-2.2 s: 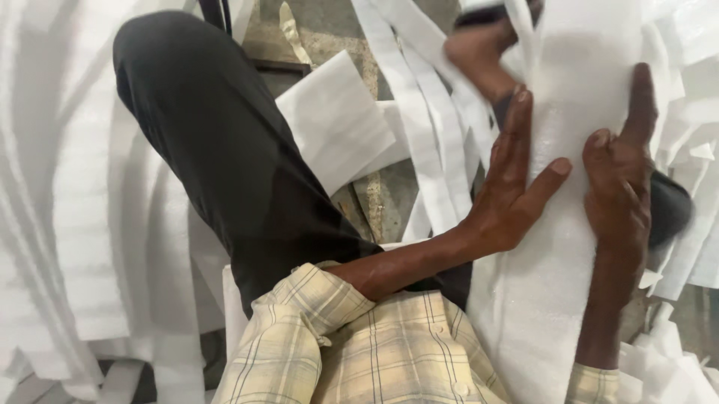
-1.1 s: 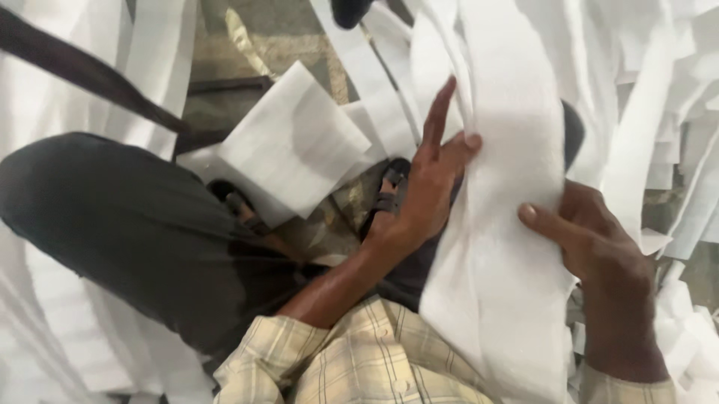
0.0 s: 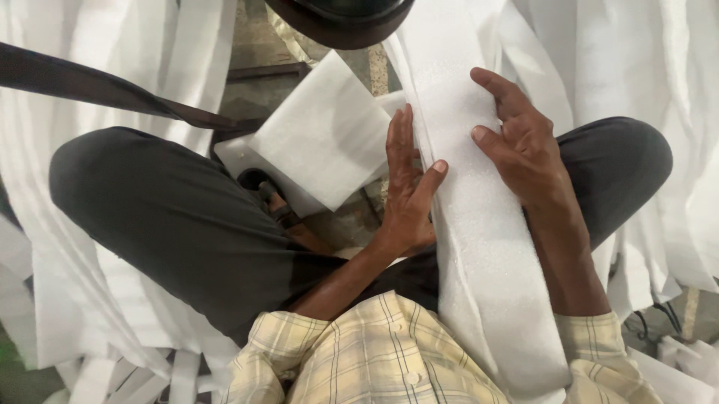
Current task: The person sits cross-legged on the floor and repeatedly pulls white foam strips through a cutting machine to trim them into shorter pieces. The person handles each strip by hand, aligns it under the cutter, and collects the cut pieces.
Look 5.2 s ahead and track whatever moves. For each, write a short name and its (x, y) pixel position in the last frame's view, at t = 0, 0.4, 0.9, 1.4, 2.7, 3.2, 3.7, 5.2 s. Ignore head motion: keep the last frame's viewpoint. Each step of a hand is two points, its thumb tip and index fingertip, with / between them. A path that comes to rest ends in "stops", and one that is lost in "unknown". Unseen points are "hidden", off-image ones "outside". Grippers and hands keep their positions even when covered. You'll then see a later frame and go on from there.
stack of long white foam strips: (472, 185) (463, 180) (444, 174) (448, 158) (516, 145) (489, 205) (579, 224) (511, 255)
left hand: (450, 176)/(433, 137) (433, 169)/(404, 121) (377, 160)/(359, 97) (330, 102)/(335, 19) (503, 139)/(446, 69) (430, 109)/(395, 76) (576, 150)/(538, 73) (479, 236)/(438, 166)
right hand: (475, 133)/(474, 75) (462, 130)/(455, 78) (434, 118)/(432, 64) (417, 35)/(422, 29) (528, 104)/(588, 12) (561, 302)/(561, 253) outside (509, 215)/(521, 136)

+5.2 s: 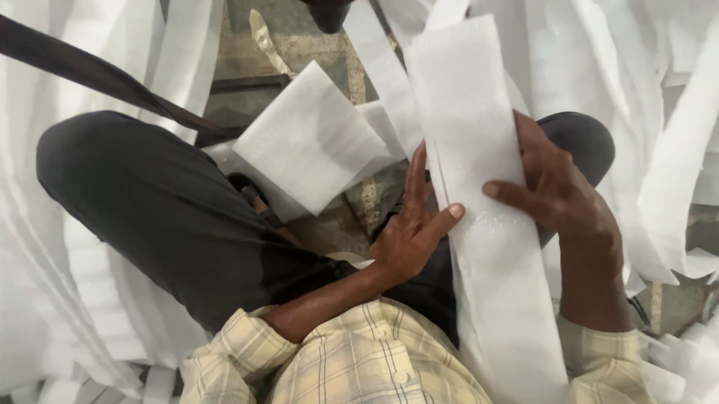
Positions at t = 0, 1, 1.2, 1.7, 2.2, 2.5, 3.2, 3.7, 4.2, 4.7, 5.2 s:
stack of long white foam strips: (489, 224) (491, 240) (492, 247) (473, 255) (472, 252) (472, 250) (451, 186) (476, 238) (474, 246) (470, 237) (461, 241)
left hand: (458, 208)/(419, 144) (439, 146)/(402, 92) (438, 175)/(402, 119) (413, 167)/(382, 120) (409, 163)/(377, 118) (409, 166)/(374, 122) (358, 105)/(321, 37) (424, 172)/(389, 119) (442, 187)/(399, 137) (424, 184)/(401, 142) (266, 122)/(204, 99)
right hand: (485, 184)/(493, 113) (492, 152)/(502, 82) (480, 136)/(489, 80) (440, 127)/(450, 76) (436, 127)/(439, 86) (428, 111)/(431, 82) (394, 20)/outside (430, 131)/(433, 102) (438, 141)/(435, 118) (438, 146)/(434, 127) (442, 136)/(436, 120)

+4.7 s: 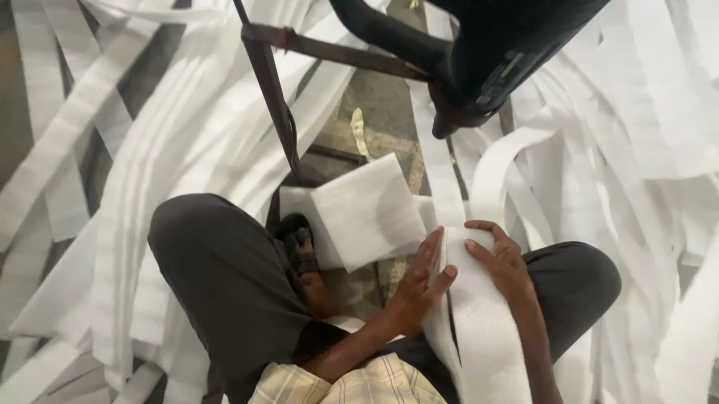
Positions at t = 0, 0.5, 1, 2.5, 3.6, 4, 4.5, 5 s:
stack of long white foam strips: (480, 325) (471, 327) (469, 341) (483, 351) (479, 334) (473, 317) (481, 270) (478, 325)
dark heat gun on metal stand: (489, 56) (489, 56) (434, 42) (468, 122) stops
left hand: (452, 268)/(439, 230) (356, 188)/(321, 161) (236, 65)/(266, 83) (386, 234)/(349, 189) (439, 263)/(424, 216) (429, 243)/(414, 198) (450, 157)/(425, 112) (470, 243)/(445, 195)
right hand: (467, 242)/(467, 226) (473, 235)/(470, 222) (473, 239)/(469, 230) (475, 259)/(495, 215) (464, 267)/(474, 223) (453, 244)/(464, 196) (461, 166)/(470, 114) (469, 245)/(487, 196)

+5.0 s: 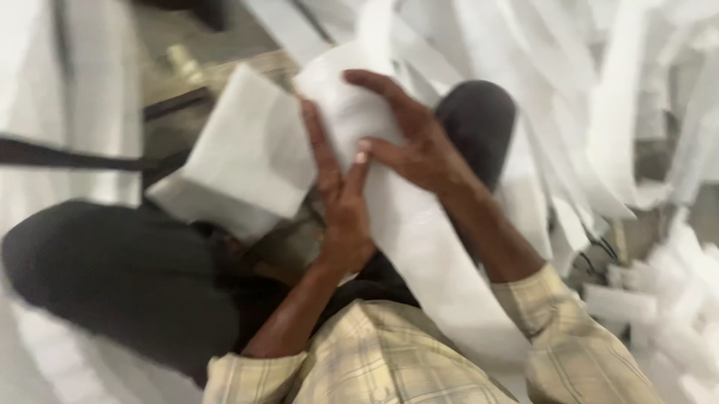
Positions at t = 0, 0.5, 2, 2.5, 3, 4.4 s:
stack of long white foam strips: (410, 230) (420, 245) (382, 223) (358, 156) (352, 134) (403, 195)
left hand: (360, 149)/(308, 103) (359, 164)/(305, 119) (325, 203)/(300, 165) (254, 87)/(204, 36) (245, 58)/(198, 9) (359, 161)/(317, 95)
right hand: (368, 147)/(354, 79) (371, 166)/(348, 94) (361, 185)/(340, 128) (296, 66)/outside (286, 39)/outside (368, 92)/(343, 57)

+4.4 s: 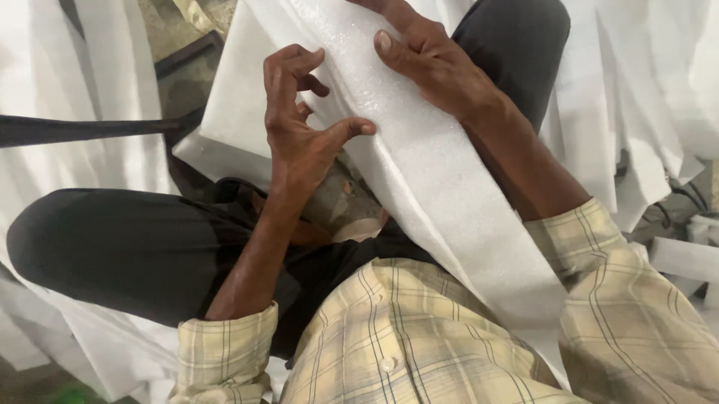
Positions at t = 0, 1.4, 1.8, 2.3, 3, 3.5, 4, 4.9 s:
stack of long white foam strips: (433, 168) (382, 169) (407, 210) (399, 133) (381, 104) (373, 91) (380, 91) (362, 94)
left hand: (380, 131)/(325, 57) (274, 81)/(253, 43) (256, 59)/(255, 25) (257, 66)/(306, 25) (221, 45)/outside (133, 44)/outside (147, 49)/outside (159, 62)/outside
right hand: (382, 47)/(354, 4) (353, 120)/outside (344, 145)/(300, 93) (473, 182)/(478, 139) (343, 4)/outside (553, 192)/(550, 159) (477, 67)/(478, 16) (466, 83)/(457, 14)

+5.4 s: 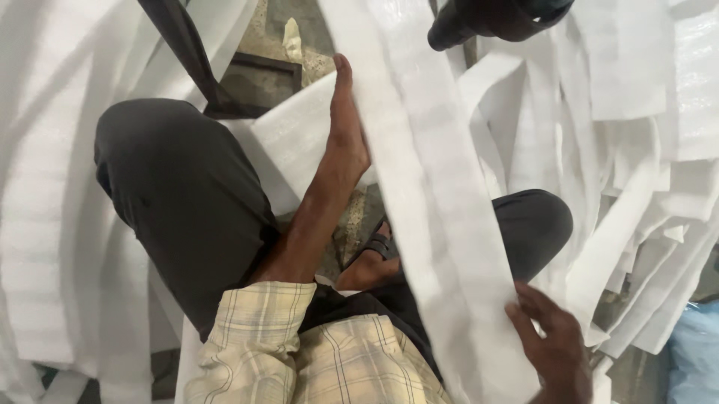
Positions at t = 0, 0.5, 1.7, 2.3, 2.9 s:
stack of long white foam strips: (433, 191) (459, 197) (400, 134) (393, 32) (446, 92)
left hand: (340, 56)/(385, 55) (386, 129)/(421, 129) (335, 52)/(375, 55) (340, 55)/(394, 53) (430, 121)/(441, 123)
right hand: (511, 310)/(518, 287) (536, 319)/(544, 290) (463, 222)/(468, 197) (454, 44)/(476, 43) (492, 139)/(505, 113)

